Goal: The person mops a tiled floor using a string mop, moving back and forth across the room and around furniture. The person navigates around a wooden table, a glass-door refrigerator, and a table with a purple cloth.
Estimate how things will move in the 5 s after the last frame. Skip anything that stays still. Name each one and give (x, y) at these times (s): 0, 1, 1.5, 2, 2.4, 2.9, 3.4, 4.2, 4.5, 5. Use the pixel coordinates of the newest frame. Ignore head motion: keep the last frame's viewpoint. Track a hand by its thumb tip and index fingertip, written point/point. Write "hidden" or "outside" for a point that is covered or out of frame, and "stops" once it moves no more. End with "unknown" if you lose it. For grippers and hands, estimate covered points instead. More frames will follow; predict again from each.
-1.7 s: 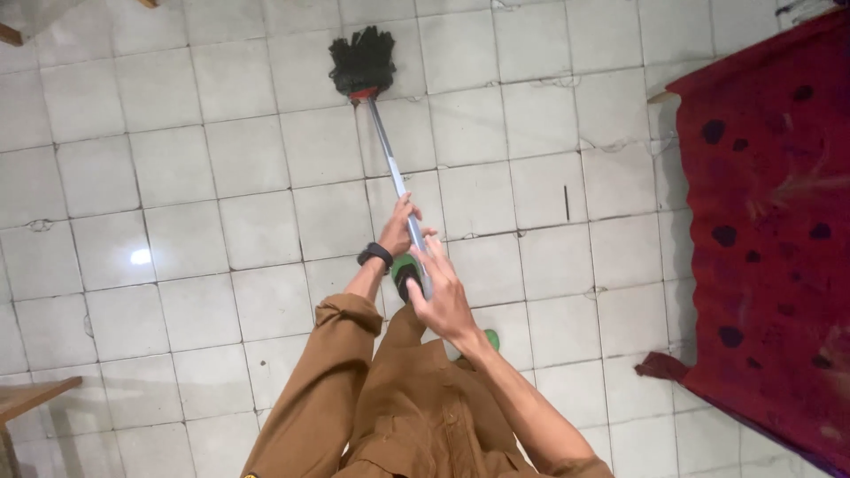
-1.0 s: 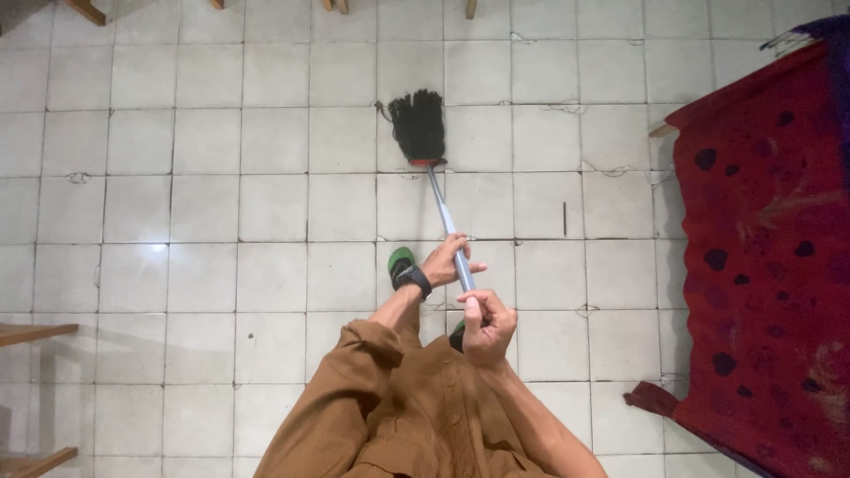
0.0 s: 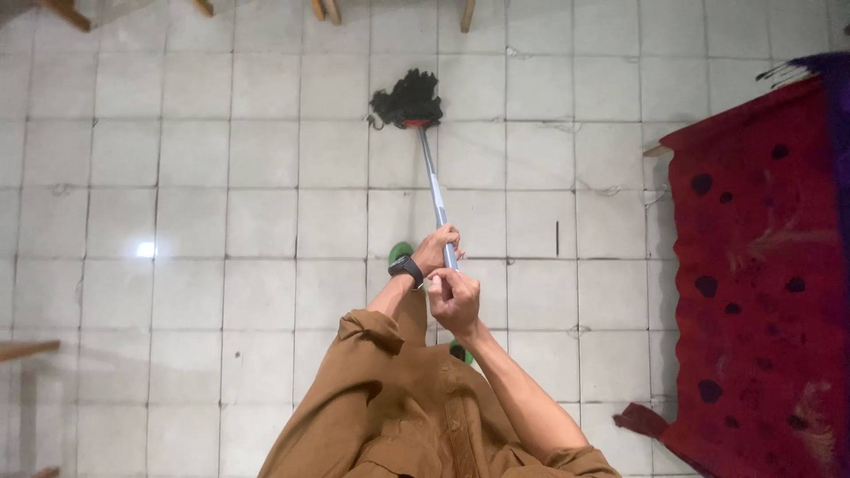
black string mop with silver handle: (429, 162) outside outside outside (375, 6) outside outside (350, 24) (328, 24) (304, 4)
left hand: (463, 254)/(453, 250) (450, 60)/(441, 55) outside (441, 94)/(428, 93) (433, 95)/(422, 100) (424, 18)/(419, 18) outside (413, 104)/(402, 97) (400, 92)/(391, 103) (376, 80)/(365, 80)
right hand: (437, 276)/(430, 278) (419, 5)/(411, 10) outside (403, 37)/(395, 41) (389, 57)/(400, 87) outside outside (377, 72)/(397, 101) (367, 69)/(395, 95) (331, 60)/(358, 75)

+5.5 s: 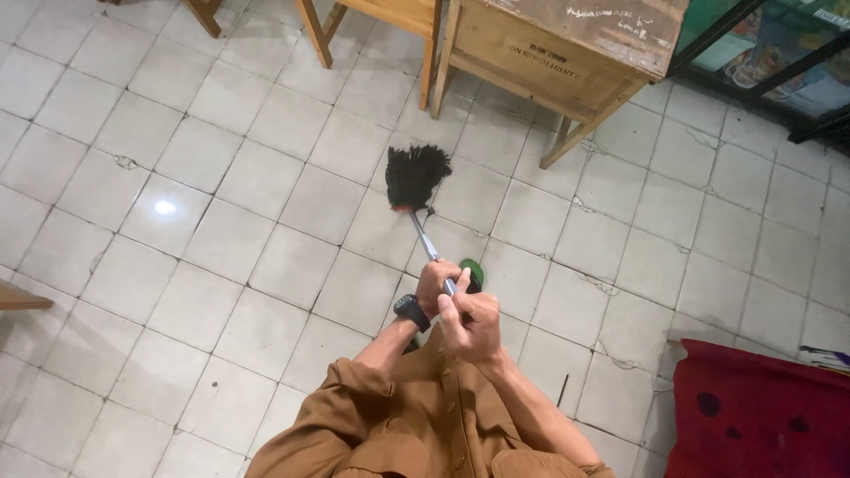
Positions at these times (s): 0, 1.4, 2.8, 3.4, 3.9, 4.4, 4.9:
black string mop with silver handle: (421, 231) (462, 284) (684, 392) (708, 250) (755, 175) (793, 104) (808, 43)
left hand: (471, 279)/(453, 290) (491, 328)/(486, 322) (654, 423)/(635, 425) (673, 329)/(667, 307) (730, 254)/(716, 245) (761, 192)/(748, 182) (771, 129)/(765, 124)
right hand: (444, 296)/(463, 330) (484, 394)/(492, 415) outside (718, 338)/(702, 354) (781, 240)/(761, 254) (795, 170)/(785, 185) (812, 101)/(802, 116)

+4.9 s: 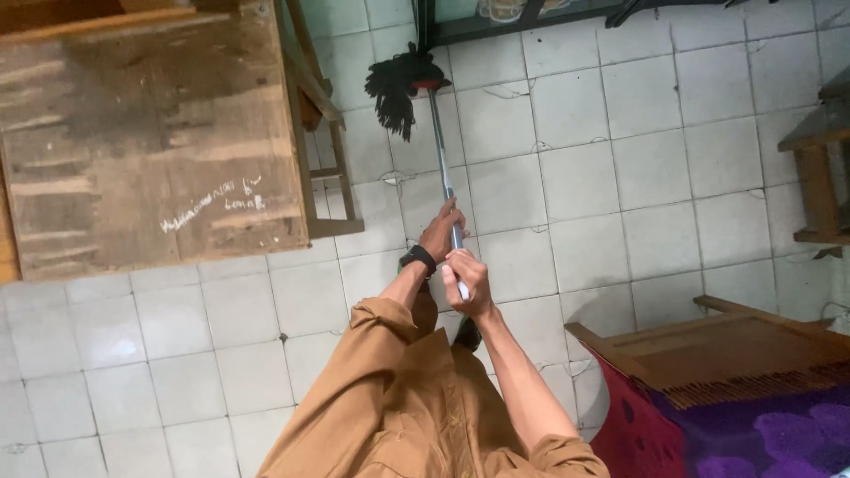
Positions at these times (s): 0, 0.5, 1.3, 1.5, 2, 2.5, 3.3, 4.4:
black string mop with silver handle: (440, 139) (449, 181) (498, 305) (497, 272) (472, 157) (472, 156) (518, 451) (505, 271)
left hand: (469, 233)/(462, 228) (485, 252)/(475, 246) (529, 323)/(515, 336) (521, 296)/(507, 302) (484, 234)/(483, 218) (479, 234)/(480, 210) (556, 418)/(522, 427) (501, 329)/(495, 323)
right hand: (445, 265)/(448, 281) (464, 290)/(466, 310) (525, 415)/(519, 441) (503, 374)/(496, 388) (454, 267)/(455, 286) (454, 266)/(448, 284) outside (484, 401)/(477, 411)

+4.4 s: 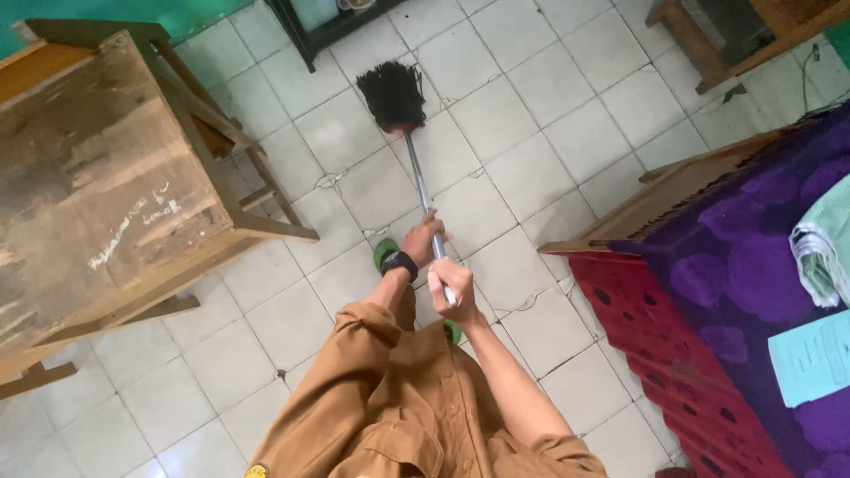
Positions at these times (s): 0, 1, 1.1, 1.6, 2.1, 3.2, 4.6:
black string mop with silver handle: (416, 167) (390, 44) (392, 61) (442, 214) (467, 225) outside outside
left hand: (450, 238)/(443, 236) (421, 138)/(412, 139) (428, 152)/(418, 153) (483, 265)/(470, 265) (508, 276)/(496, 275) (466, 75)/(460, 76) (524, 69)/(519, 77)
right hand: (430, 271)/(432, 288) (377, 141)/(388, 163) (386, 157)/(398, 180) (459, 312)/(470, 336) (500, 329)/(501, 349) (434, 33)/(432, 66) (473, 40)/(494, 62)

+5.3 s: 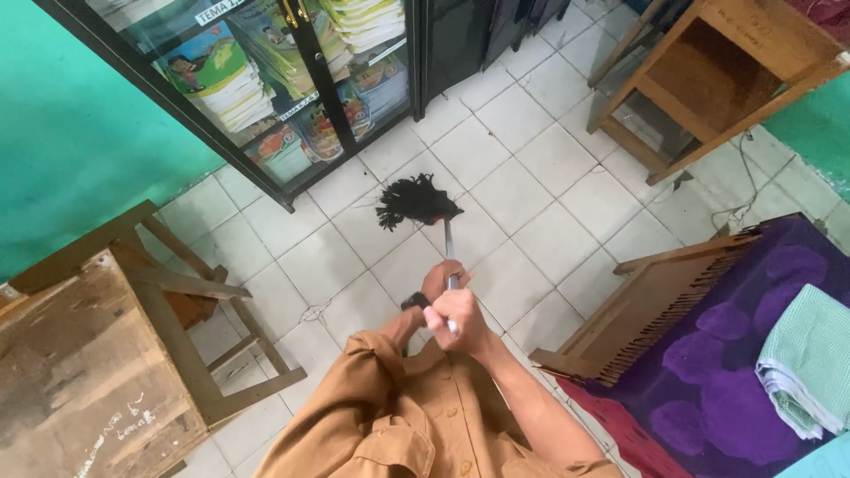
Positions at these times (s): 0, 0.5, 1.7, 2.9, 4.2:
black string mop with silver handle: (448, 239) (448, 237) (442, 213) (423, 228) (464, 276)
left hand: (470, 276)/(459, 281) (471, 274)/(467, 278) (468, 286)/(460, 288) (447, 295)/(436, 286) (483, 322)/(476, 328)
right hand: (428, 309)/(446, 330) (426, 317)/(445, 336) (442, 291)/(450, 314) (407, 303)/(417, 329) (471, 402)/(488, 412)

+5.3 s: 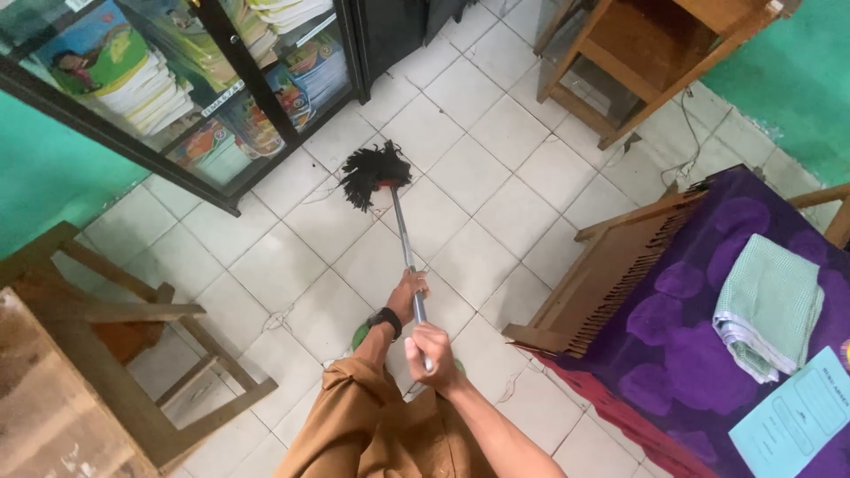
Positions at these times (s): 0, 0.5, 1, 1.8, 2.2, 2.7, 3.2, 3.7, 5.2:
black string mop with silver handle: (401, 224) (391, 167) (395, 84) (375, 40) (359, 67) (332, 48) (374, 147) (405, 92) (444, 63)
left hand: (432, 292)/(426, 293) (431, 235)/(426, 240) (423, 154)/(420, 161) (397, 122)/(394, 125) (384, 141)/(382, 145) (370, 126)/(374, 132) (376, 217)/(372, 221) (398, 163)/(391, 167) (444, 143)/(437, 144)
right hand: (409, 338)/(417, 358) (392, 242)/(394, 268) (384, 127)/(388, 157) (341, 64)/(336, 92) (323, 104)/(316, 135) (284, 121)/(275, 157) (308, 191)/(307, 220) (341, 128)/(340, 155) (405, 93)/(396, 118)

